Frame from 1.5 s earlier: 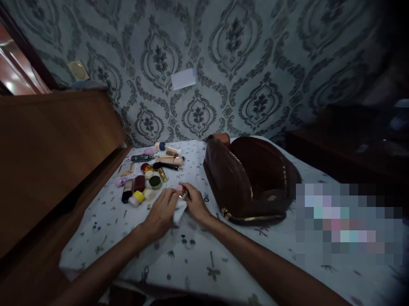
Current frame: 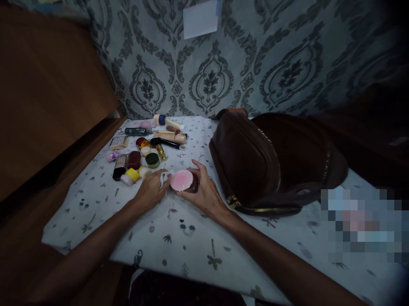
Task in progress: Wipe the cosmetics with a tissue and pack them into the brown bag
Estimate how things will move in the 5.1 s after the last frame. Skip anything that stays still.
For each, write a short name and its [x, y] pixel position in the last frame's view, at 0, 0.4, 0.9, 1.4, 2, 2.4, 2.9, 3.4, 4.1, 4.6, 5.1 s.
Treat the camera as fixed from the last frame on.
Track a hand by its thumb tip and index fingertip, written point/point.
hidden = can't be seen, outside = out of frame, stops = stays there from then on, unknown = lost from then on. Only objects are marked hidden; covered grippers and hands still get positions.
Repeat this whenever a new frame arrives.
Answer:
white tissue: [164, 178] [163, 177] [171, 182] [166, 180] [172, 184] [171, 178] [175, 181] [183, 181] [177, 188] [172, 189] [168, 184]
round jar with pink lid: [183, 181] [180, 184] [182, 183] [182, 183] [187, 179] [184, 186] [186, 185] [190, 178] [191, 176] [186, 180] [180, 179]
left hand: [171, 176]/[171, 178] [170, 170]/[174, 175] [186, 197]/[181, 166] [182, 185]/[181, 170] [175, 193]/[187, 166] [175, 179]/[183, 168] [174, 180]/[185, 170] [177, 187]/[189, 179] [176, 183]/[183, 177] [174, 174]/[179, 174] [184, 190]/[178, 167]
right hand: [178, 192]/[190, 159] [177, 197]/[178, 173] [179, 195]/[181, 165] [179, 196]/[179, 170] [177, 191]/[185, 167] [178, 196]/[181, 169] [177, 196]/[181, 167] [181, 195]/[185, 168] [180, 190]/[191, 167] [178, 195]/[188, 162] [187, 182]/[186, 165]

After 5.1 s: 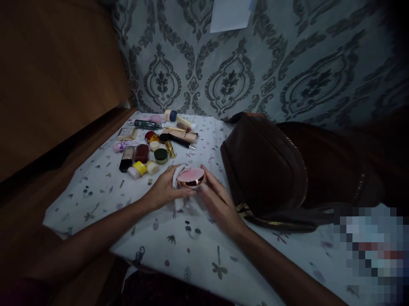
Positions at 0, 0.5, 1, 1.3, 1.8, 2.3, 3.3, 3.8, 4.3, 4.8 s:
white tissue: [178, 183] [184, 185] [180, 177] [180, 175] [186, 176] [177, 182] [181, 182] [201, 184] [195, 181] [188, 174]
round jar with pink lid: [191, 179] [201, 179] [191, 179] [189, 176] [192, 184] [189, 180] [191, 186] [205, 178] [205, 184] [199, 184]
left hand: [196, 192]/[190, 167] [192, 185]/[189, 170] [197, 194]/[186, 159] [188, 179]/[187, 158] [198, 199]/[194, 161] [184, 171]/[189, 165] [189, 182]/[199, 168] [196, 201]/[215, 199] [186, 188]/[197, 188] [185, 182]/[195, 166]
right hand: [201, 183]/[198, 165] [198, 183]/[204, 169] [205, 178]/[195, 166] [200, 179]/[198, 173] [200, 183]/[195, 184] [188, 198]/[190, 173] [198, 181]/[192, 178] [208, 170]/[198, 173] [211, 170]/[195, 181] [207, 172]/[198, 176]

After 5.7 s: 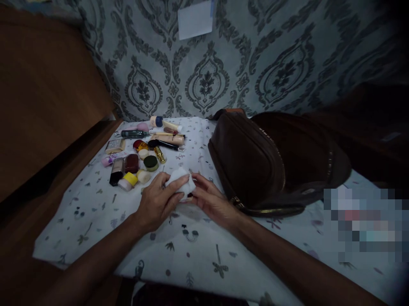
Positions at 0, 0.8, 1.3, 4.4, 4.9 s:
white tissue: [181, 181] [176, 209] [181, 212] [173, 198] [179, 194]
left hand: [180, 192]/[187, 176] [174, 177]/[190, 190] [182, 186]/[187, 183] [181, 183]/[172, 193] [187, 182]/[178, 193]
right hand: [190, 187]/[186, 176] [178, 200]/[189, 169] [189, 187]/[188, 169] [248, 136]/[251, 135] unknown

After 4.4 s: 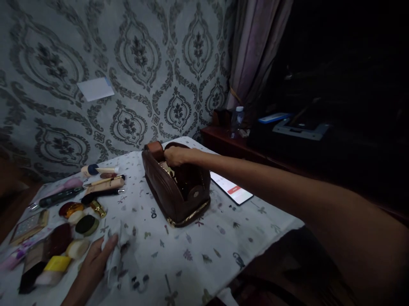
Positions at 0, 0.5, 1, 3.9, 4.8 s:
white tissue: [114, 253] [116, 247] [110, 250] [32, 214] [95, 267]
glittery square compact with gold rim: [29, 226] [29, 226] [29, 226] hidden [132, 231]
left hand: [117, 233]/[116, 247] [118, 232]/[118, 245] [115, 236]/[121, 245] [48, 212]/[42, 210] [101, 279]/[101, 257]

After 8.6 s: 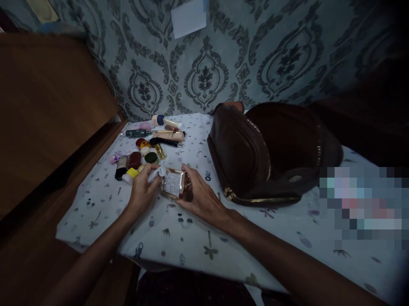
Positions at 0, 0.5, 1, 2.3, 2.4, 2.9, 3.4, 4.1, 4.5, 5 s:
white tissue: [157, 173] [173, 178] [172, 170] [176, 203] [176, 194] [154, 183] [157, 197] [171, 207] [148, 193] [161, 183]
glittery square compact with gold rim: [173, 183] [179, 187] [176, 186] [173, 180] [173, 180] [172, 183] [174, 183] [170, 185] [169, 187] [170, 192]
left hand: [160, 174]/[160, 171] [174, 178]/[179, 170] [172, 172]/[177, 165] [172, 203]/[187, 200] [172, 195]/[186, 189] [157, 183]/[162, 179] [159, 198]/[164, 192] [170, 209]/[179, 201] [152, 193]/[156, 187] [161, 184]/[169, 176]
right hand: [176, 200]/[178, 162] [175, 201]/[183, 158] [174, 202]/[182, 158] [175, 200]/[181, 159] [176, 199]/[180, 160] [175, 197]/[178, 161] [176, 199]/[179, 163] [180, 196]/[174, 170] [178, 191]/[178, 173] [177, 198]/[171, 178]

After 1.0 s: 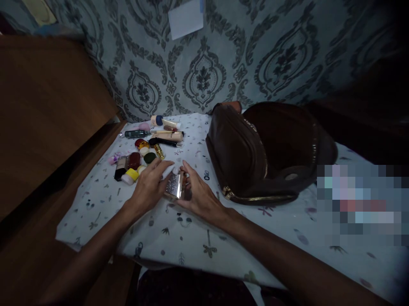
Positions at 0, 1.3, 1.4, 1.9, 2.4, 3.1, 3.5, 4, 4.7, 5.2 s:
white tissue: [171, 170] [175, 202] [175, 193] [154, 182] [156, 197] [171, 206] [147, 193] [160, 183] [142, 183] [144, 187]
glittery square compact with gold rim: [175, 185] [172, 179] [172, 179] [171, 183] [173, 182] [169, 184] [168, 187] [169, 191] [165, 191] [167, 187]
left hand: [171, 172]/[176, 165] [171, 202]/[186, 199] [171, 194]/[185, 189] [156, 183]/[161, 178] [158, 197]/[163, 191] [169, 209]/[178, 200] [151, 193]/[156, 187] [160, 184]/[168, 175] [148, 184]/[150, 177] [151, 188]/[153, 182]
right hand: [173, 201]/[181, 158] [174, 199]/[180, 159] [175, 198]/[179, 160] [175, 196]/[177, 161] [176, 198]/[178, 163] [179, 195]/[173, 170] [177, 191]/[177, 173] [176, 197]/[171, 177] [173, 197]/[166, 181] [173, 194]/[177, 186]

